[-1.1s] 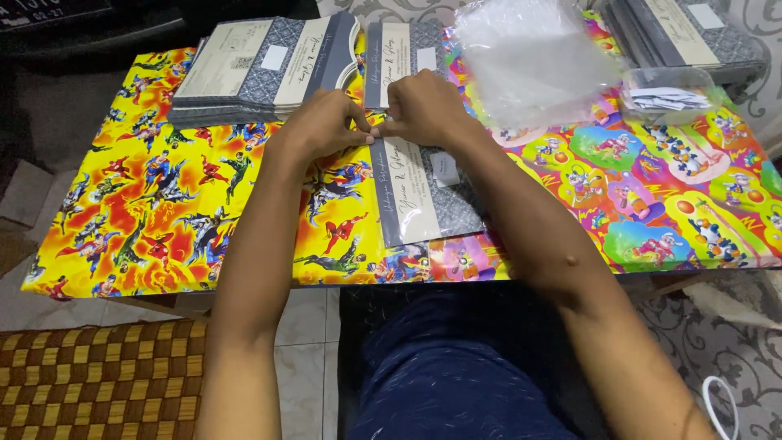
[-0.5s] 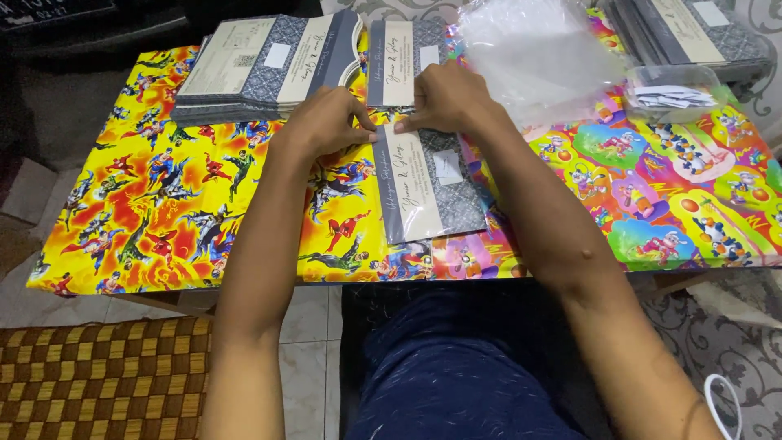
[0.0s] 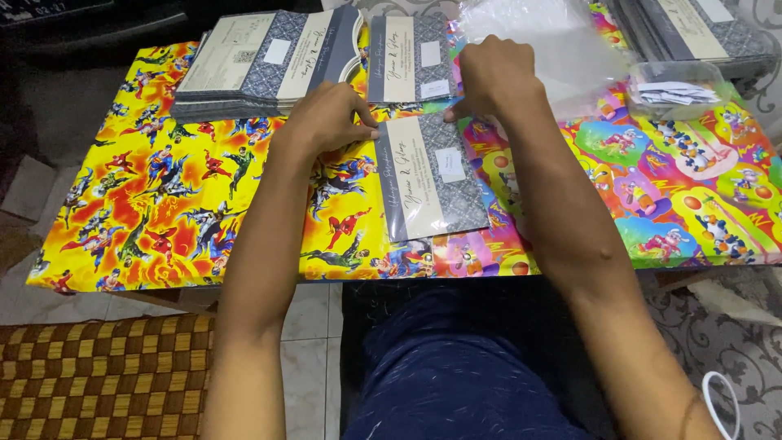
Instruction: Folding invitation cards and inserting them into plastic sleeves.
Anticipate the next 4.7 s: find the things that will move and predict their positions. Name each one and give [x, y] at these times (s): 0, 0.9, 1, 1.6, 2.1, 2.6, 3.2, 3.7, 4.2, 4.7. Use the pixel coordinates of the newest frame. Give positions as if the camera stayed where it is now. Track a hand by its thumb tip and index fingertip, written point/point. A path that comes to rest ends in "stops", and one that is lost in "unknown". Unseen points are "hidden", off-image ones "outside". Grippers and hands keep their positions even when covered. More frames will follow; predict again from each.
invitation card in clear plastic sleeve: [430, 175] [429, 176] [429, 176] [428, 177] [429, 177] [429, 176] [445, 187] [434, 180] [403, 81] [413, 49]
left hand: [379, 135]/[375, 125] [377, 114]/[372, 110] [377, 112]/[370, 105] [372, 126]/[358, 114] [374, 127]/[358, 113] [385, 131]/[368, 125] [391, 128]/[387, 124] [395, 160]/[384, 118] [364, 50]/[328, 11] [383, 70]/[369, 53]
right hand: [444, 121]/[478, 89] [448, 102]/[462, 98] [448, 100]/[463, 98] [375, 114]/[411, 100] [371, 127]/[408, 110] [416, 70]/[442, 75] [444, 80]/[470, 80] [442, 78]/[467, 81] [446, 55]/[446, 38] [468, 18]/[459, 12]

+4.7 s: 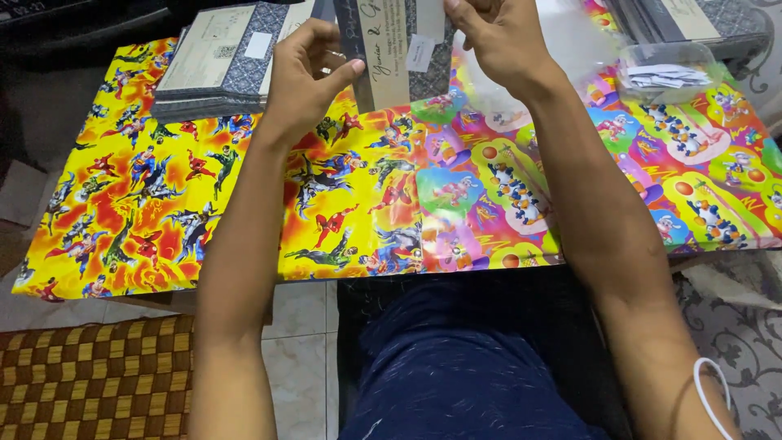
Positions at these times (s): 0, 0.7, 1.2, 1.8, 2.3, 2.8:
invitation card in clear plastic sleeve: [395, 39] [386, 49] [377, 47] [376, 53] [380, 49] [387, 50]
left hand: [363, 62]/[349, 44] [358, 58]/[346, 42] [351, 48]/[351, 32] [353, 56]/[351, 47] [357, 52]/[345, 31] [360, 59]/[342, 23]
right hand: [450, 4]/outside [438, 26]/[434, 11] [430, 40]/[427, 32] [422, 49]/[424, 29] [428, 38]/[430, 30] [434, 49]/[441, 43]

